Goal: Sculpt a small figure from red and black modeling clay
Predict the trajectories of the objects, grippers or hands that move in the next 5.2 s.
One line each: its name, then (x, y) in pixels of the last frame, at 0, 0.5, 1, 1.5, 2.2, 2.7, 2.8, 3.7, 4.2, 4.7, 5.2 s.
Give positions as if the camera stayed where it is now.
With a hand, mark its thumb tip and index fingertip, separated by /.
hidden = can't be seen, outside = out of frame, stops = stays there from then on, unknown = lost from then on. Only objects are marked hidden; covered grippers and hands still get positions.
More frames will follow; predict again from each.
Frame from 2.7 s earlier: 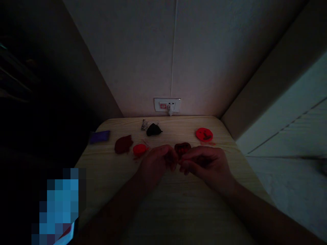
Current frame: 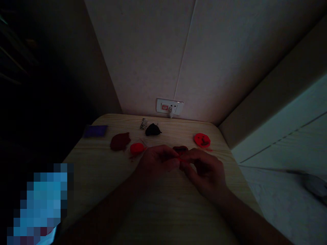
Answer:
small red clay piece: (178, 158) (179, 160) (179, 159) (180, 161) (180, 163) (181, 161) (181, 160) (186, 160) (182, 158) (179, 158) (179, 158)
left hand: (182, 162)/(178, 158) (179, 160)/(177, 159) (179, 160)/(177, 159) (181, 161)/(177, 160) (181, 165)/(175, 160) (180, 162)/(176, 161) (180, 162)/(176, 161) (170, 151)/(175, 155) (170, 150)/(175, 155) (179, 160)/(177, 159) (181, 162)/(177, 159)

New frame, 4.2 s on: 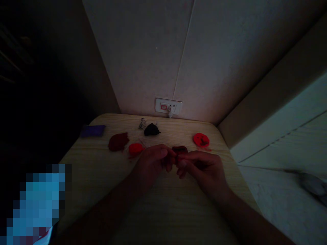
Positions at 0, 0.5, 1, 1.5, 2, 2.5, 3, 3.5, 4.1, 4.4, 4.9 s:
left hand: (169, 151)/(174, 156) (178, 160)/(176, 159) (180, 162)/(175, 159) (179, 163)/(176, 160) (180, 164)/(175, 159) (178, 160)/(174, 158) stops

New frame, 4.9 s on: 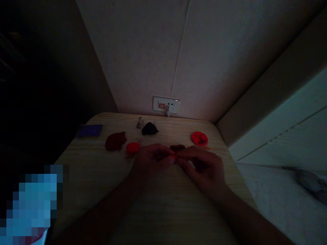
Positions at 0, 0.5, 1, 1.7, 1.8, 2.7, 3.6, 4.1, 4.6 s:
right hand: (179, 161)/(177, 158) (178, 161)/(178, 162) (178, 161)/(176, 159) (178, 163)/(178, 161) (177, 163)/(178, 159) (178, 160)/(177, 158) (178, 158)/(178, 156) (181, 155)/(181, 152) (180, 159)/(181, 154)

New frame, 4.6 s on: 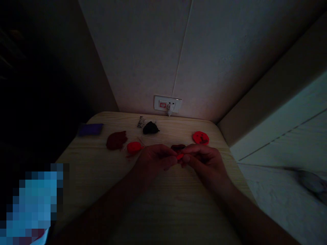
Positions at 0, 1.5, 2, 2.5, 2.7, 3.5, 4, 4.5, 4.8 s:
small red clay piece: (179, 157) (177, 154) (175, 155) (200, 138) (190, 143) (179, 155) stops
left hand: (180, 159)/(175, 157) (176, 153)/(173, 153) (175, 157)/(171, 155) (157, 142)/(162, 146) (169, 148)/(170, 147) (179, 157)/(177, 153) stops
right hand: (182, 159)/(183, 154) (175, 159)/(176, 153) (174, 161)/(173, 157) (203, 136)/(203, 135) (192, 142)/(191, 143) (179, 158)/(179, 158) (179, 160)/(179, 154) stops

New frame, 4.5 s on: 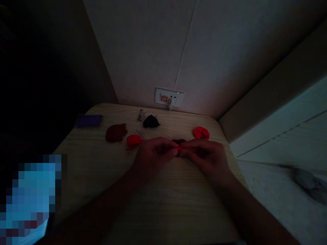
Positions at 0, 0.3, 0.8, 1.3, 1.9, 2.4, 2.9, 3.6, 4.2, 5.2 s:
small red clay piece: (179, 148) (179, 148) (183, 147) (181, 149) (193, 138) (188, 146) (186, 147) stops
bright red clay lump: (134, 140) (134, 140) (134, 140) (134, 140) (134, 140) (134, 140) (134, 140) (134, 140) (134, 140) (146, 131)
left hand: (178, 152)/(178, 148) (179, 151)/(177, 147) (179, 150)/(178, 147) (181, 152)/(178, 148) (170, 140)/(170, 145) (171, 154)/(175, 152) (171, 154)/(176, 153) (171, 154)/(176, 153) (170, 150)/(174, 149) (152, 135)/(151, 132)
right hand: (180, 153)/(181, 148) (180, 153)/(180, 146) (185, 150)/(185, 144) (183, 153)/(184, 148) (194, 138)/(192, 135) (192, 147)/(188, 146) (190, 148)/(186, 147) (190, 148)/(186, 147) (196, 138)/(194, 141) (201, 131)/(196, 139)

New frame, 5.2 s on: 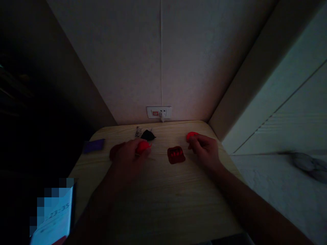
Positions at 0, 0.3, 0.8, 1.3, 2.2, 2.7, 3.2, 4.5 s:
bright red clay lump: (143, 146) (169, 162) (159, 158) (141, 152) (135, 156) stops
black clay lump: (148, 135) (148, 135) (148, 135) (148, 135) (154, 154) (157, 158) (155, 157) (156, 160)
left hand: (149, 148)/(148, 146) (175, 166)/(171, 154) (160, 156)/(161, 152) (144, 153)/(142, 147) (160, 158)/(156, 144) (162, 160)/(160, 149) (161, 159)/(159, 146) (166, 165)/(163, 153)
right hand: (190, 137)/(188, 144) (182, 156)/(176, 153) (180, 162)/(172, 156) (156, 141)/(156, 130) (165, 160)/(161, 150) (168, 158)/(167, 156) (166, 164)/(160, 158) (166, 169)/(166, 166)

